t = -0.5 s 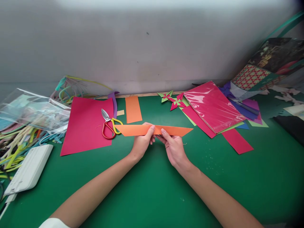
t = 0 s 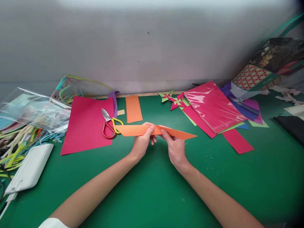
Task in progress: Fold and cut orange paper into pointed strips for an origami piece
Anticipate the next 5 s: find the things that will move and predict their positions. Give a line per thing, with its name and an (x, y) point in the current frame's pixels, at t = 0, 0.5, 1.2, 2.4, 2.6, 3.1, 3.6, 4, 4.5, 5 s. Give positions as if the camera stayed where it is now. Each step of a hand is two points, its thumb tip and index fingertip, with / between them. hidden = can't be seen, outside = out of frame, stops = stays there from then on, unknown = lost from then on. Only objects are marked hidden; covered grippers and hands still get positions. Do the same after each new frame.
right hand: (163, 130)/(162, 128) (163, 131)/(159, 127) (163, 131)/(160, 127) (161, 138)/(152, 129) (162, 137)/(153, 129) (160, 138)/(152, 131) (161, 138)/(152, 132) (162, 136)/(153, 130) (163, 137)/(152, 130) (168, 138)/(154, 127)

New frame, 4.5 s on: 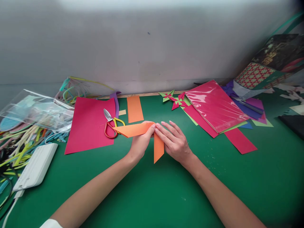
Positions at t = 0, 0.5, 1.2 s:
left hand: (155, 124)/(156, 125) (154, 123)/(154, 125) (158, 130)/(163, 129)
right hand: (164, 136)/(153, 130) (169, 137)/(155, 127) (161, 134)/(160, 133)

